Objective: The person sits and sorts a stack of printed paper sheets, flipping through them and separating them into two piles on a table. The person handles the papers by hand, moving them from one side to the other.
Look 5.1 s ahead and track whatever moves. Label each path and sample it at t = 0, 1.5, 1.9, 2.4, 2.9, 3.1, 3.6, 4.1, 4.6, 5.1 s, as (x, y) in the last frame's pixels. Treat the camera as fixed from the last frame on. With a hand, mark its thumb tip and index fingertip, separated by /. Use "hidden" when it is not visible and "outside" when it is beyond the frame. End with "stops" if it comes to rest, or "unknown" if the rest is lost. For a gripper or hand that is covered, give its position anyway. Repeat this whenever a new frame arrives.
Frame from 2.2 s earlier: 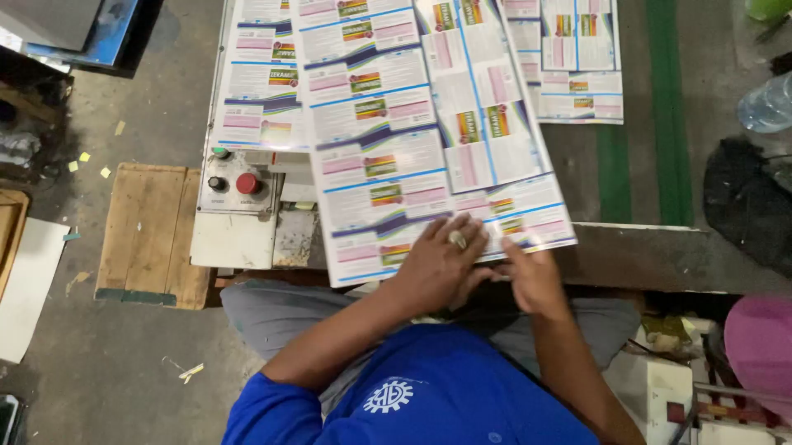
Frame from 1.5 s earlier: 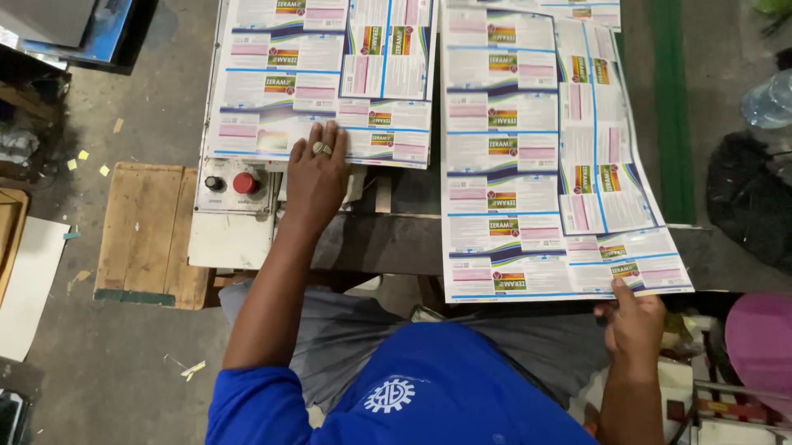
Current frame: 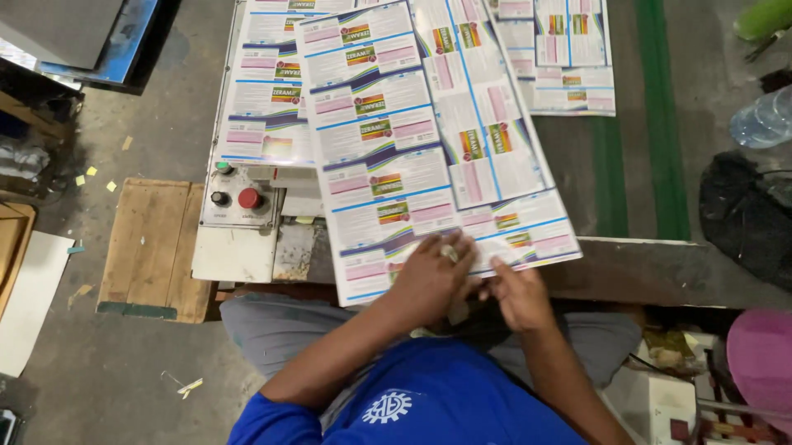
printed label sheet: (427, 142) (530, 69) outside outside outside hidden hidden hidden hidden hidden
printed label sheet: (272, 68) (330, 59) (325, 36) (441, 100) (564, 133) (544, 134) (552, 39) (629, 3) (629, 3) hidden
printed label sheet: hidden hidden hidden (274, 40) (274, 40) (332, 62) (371, 71) (469, 101) (541, 124) (569, 124)
printed label sheet: hidden hidden hidden hidden hidden hidden hidden (316, 45) (316, 45) (353, 58)
left hand: (473, 282)/(474, 251) (325, 170)/(325, 165) (325, 170)/(326, 165) (460, 234)/(458, 209) (341, 188)/(317, 152) (321, 181)/(323, 165) (357, 205)/(359, 189) (470, 233)/(475, 217) (442, 222)/(444, 199) (339, 182)/(328, 152)
right hand: (498, 258)/(492, 243) (562, 153)/(557, 146) (565, 116)/(573, 109) (487, 210)/(484, 209) (594, 247)/(596, 238) (575, 238)/(573, 229) (551, 137)/(545, 133) (478, 235)/(468, 220) (549, 238)/(549, 227) (581, 246)/(581, 236)

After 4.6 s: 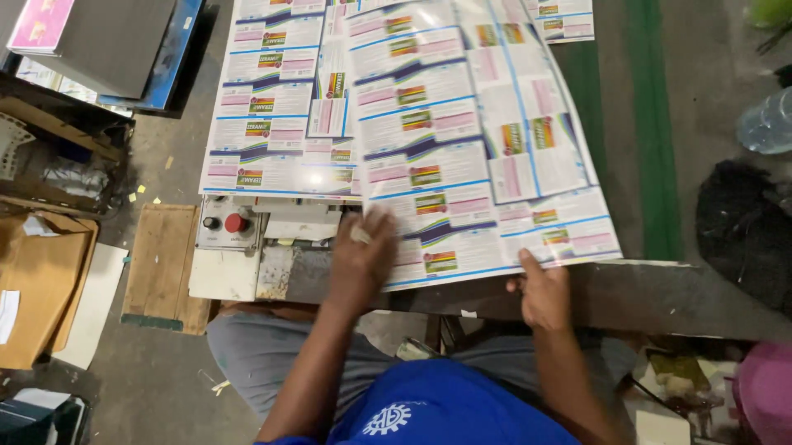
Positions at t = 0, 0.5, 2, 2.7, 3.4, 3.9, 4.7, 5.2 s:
printed label sheet: (476, 142) (511, 140) outside hidden hidden hidden hidden hidden
printed label sheet: (297, 87) (293, 87) (369, 125) (481, 93) outside outside hidden hidden
printed label sheet: hidden hidden (246, 78) (285, 89) (315, 108) (501, 143) (511, 56) (490, 7)
printed label sheet: hidden hidden hidden hidden (203, 76) (203, 76) (278, 93) (314, 121)
left hand: (394, 241)/(392, 219) (307, 201)/(294, 172) (389, 232)/(380, 199) (287, 203)/(290, 193) (373, 242)/(378, 216) (334, 206)/(290, 151) (304, 216)/(301, 210) (416, 257)/(419, 233)
right hand: (522, 252)/(525, 240) (559, 259)/(562, 249) (501, 231)/(502, 220) (540, 194)/(540, 186) (436, 246)/(433, 233) (583, 270)/(582, 263) (551, 162)/(548, 155) (466, 237)/(455, 230)

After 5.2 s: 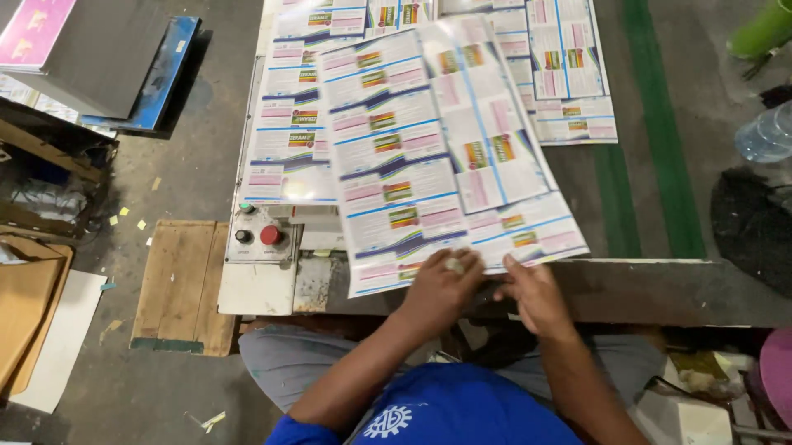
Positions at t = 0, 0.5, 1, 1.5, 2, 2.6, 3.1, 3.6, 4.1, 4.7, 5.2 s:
printed label sheet: (439, 155) (550, 182) (538, 167) (550, 80) (550, 80) (550, 80) hidden hidden hidden hidden hidden
printed label sheet: (297, 99) (297, 99) (351, 120) (366, 139) (465, 170) (554, 207) (538, 143) (511, 44) (511, 44) (511, 44) hidden
printed label sheet: hidden hidden hidden hidden (308, 103) (349, 108) (363, 136) (406, 166) (545, 194) (552, 196) (536, 133)
printed label sheet: hidden hidden hidden hidden hidden hidden hidden (270, 119) (270, 119) (352, 118) (357, 137)
left hand: (473, 283)/(478, 260) (367, 217)/(343, 177) (350, 228)/(351, 219) (373, 260)/(381, 237) (428, 262)/(422, 232) (328, 215)/(333, 198) (363, 239)/(362, 231) (450, 288)/(454, 268) (375, 216)/(332, 173) (342, 215)/(340, 213) (337, 246)/(338, 238)
right hand: (507, 263)/(493, 257) (614, 303)/(613, 294) (581, 261)/(576, 256) (568, 248)/(570, 234) (544, 262)/(542, 247) (619, 314)/(620, 303) (585, 221)/(587, 215) (502, 293)/(495, 269) (634, 297)/(635, 282) (606, 308)/(606, 303) (593, 243)/(592, 234)

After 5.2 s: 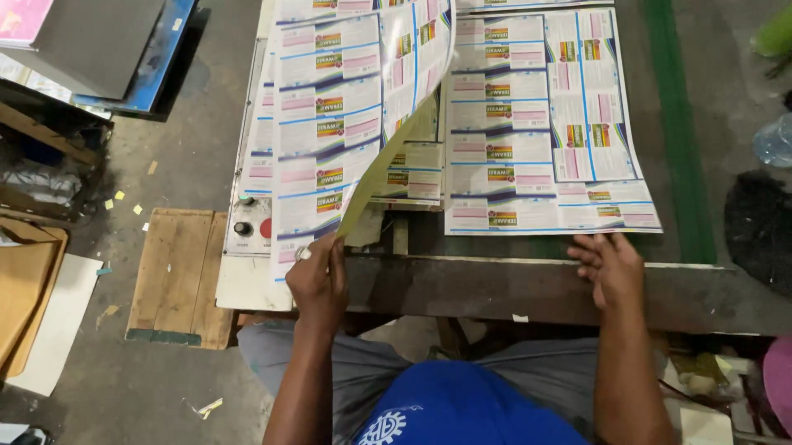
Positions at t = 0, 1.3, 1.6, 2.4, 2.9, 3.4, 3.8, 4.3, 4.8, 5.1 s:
printed label sheet: (542, 124) (541, 37) (541, 37) hidden hidden hidden hidden hidden hidden hidden
printed label sheet: (359, 130) (569, 199) (559, 178) (553, 36) (553, 36) (553, 36) hidden hidden hidden hidden
printed label sheet: (415, 167) (353, 92) (371, 112) (480, 163) (571, 197) (559, 192) (544, 127) (463, 41) stops
printed label sheet: hidden hidden hidden (338, 92) (338, 92) (372, 121) (361, 119) (423, 160) (547, 192) (550, 215)
printed label sheet: hidden hidden hidden hidden hidden hidden hidden (224, 98) (224, 98) (295, 103)
left hand: (338, 241)/(339, 233) (334, 196)/(337, 185) (361, 217)/(358, 211) (488, 298)/(491, 280) (381, 223)/(350, 178) (352, 208)/(354, 199) (360, 235)/(361, 223) (472, 291)/(467, 259) (357, 217)/(327, 176) (326, 190)/(325, 178)
right hand: (598, 236)/(596, 226) (620, 309)/(628, 296) (599, 278)/(611, 265) (529, 279)/(522, 265) (619, 307)/(627, 292) (603, 302)/(608, 289) (597, 234)/(596, 224) (521, 253)/(516, 241) (623, 290)/(628, 280) (623, 316)/(628, 306)

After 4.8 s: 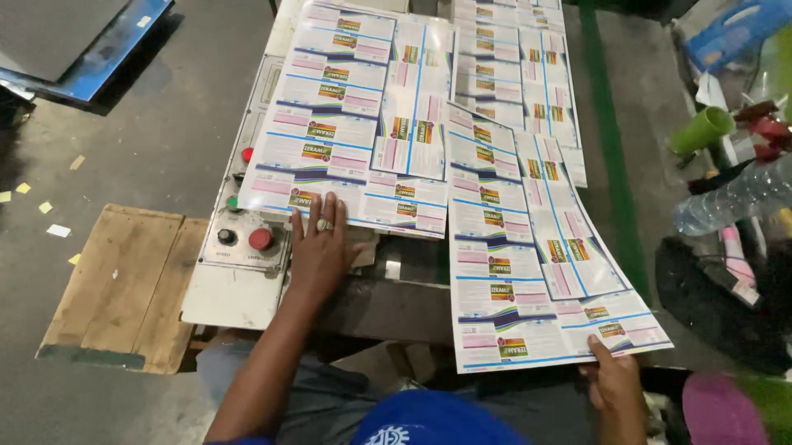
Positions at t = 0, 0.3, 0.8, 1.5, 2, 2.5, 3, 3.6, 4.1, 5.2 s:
printed label sheet: (538, 241) (542, 262) (538, 212) (560, 111) (560, 111) (560, 111) hidden hidden hidden hidden
printed label sheet: (359, 121) (406, 134) (502, 185) (648, 228) (606, 247) (600, 238) (655, 185) (655, 185) (655, 185) hidden
printed label sheet: hidden hidden hidden (528, 140) (528, 140) (513, 148) (571, 167) (511, 221) (567, 256) (606, 180)
printed label sheet: hidden hidden hidden hidden hidden hidden hidden (358, 110) (380, 141) (447, 198)
left hand: (361, 243)/(339, 199) (339, 214)/(340, 201) (370, 262)/(374, 251) (469, 318)/(472, 294) (367, 239)/(350, 197) (359, 233)/(365, 221) (388, 270)/(399, 249) (405, 252)/(405, 222) (340, 236)/(348, 219) (453, 313)/(464, 292)
right hand: (592, 336)/(594, 328) (592, 361)/(595, 351) (559, 295)/(559, 289) (506, 302)/(499, 293) (574, 351)/(572, 343) (565, 348)/(561, 342) (560, 299)/(561, 286) (549, 319)/(546, 311) (598, 367)/(600, 360) (493, 317)/(483, 300)

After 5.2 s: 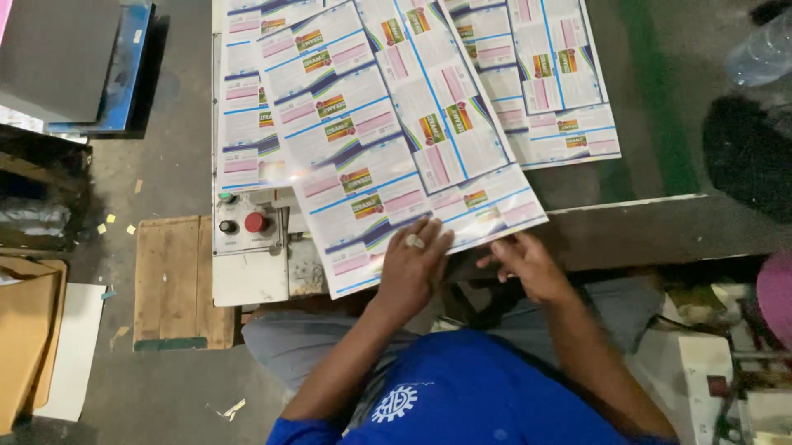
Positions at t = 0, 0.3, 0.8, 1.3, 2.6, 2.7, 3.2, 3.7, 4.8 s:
printed label sheet: (390, 136) (446, 151) (558, 157) (540, 146) (498, 11) (498, 11) hidden hidden hidden
printed label sheet: (247, 93) (247, 93) (327, 98) (341, 109) (545, 160) (555, 158) (541, 152) (530, 93) (530, 93)
printed label sheet: hidden hidden hidden hidden (321, 87) (321, 89) (334, 101) (358, 127) (553, 164)
printed label sheet: hidden hidden hidden hidden hidden hidden hidden (239, 117) (327, 93)
left hand: (443, 252)/(447, 230) (387, 209)/(383, 181) (326, 204)/(325, 179) (345, 212)/(345, 202) (351, 202)/(317, 167) (331, 198)/(319, 174) (335, 199)/(335, 189) (393, 241)/(393, 226) (348, 195)/(339, 169)
right hand: (499, 247)/(489, 231) (560, 228)/(559, 220) (639, 270)/(641, 262) (609, 248)/(610, 242) (630, 258)/(631, 248) (636, 266)/(640, 256) (602, 258)/(602, 254) (570, 236)/(571, 219) (635, 274)/(635, 266)

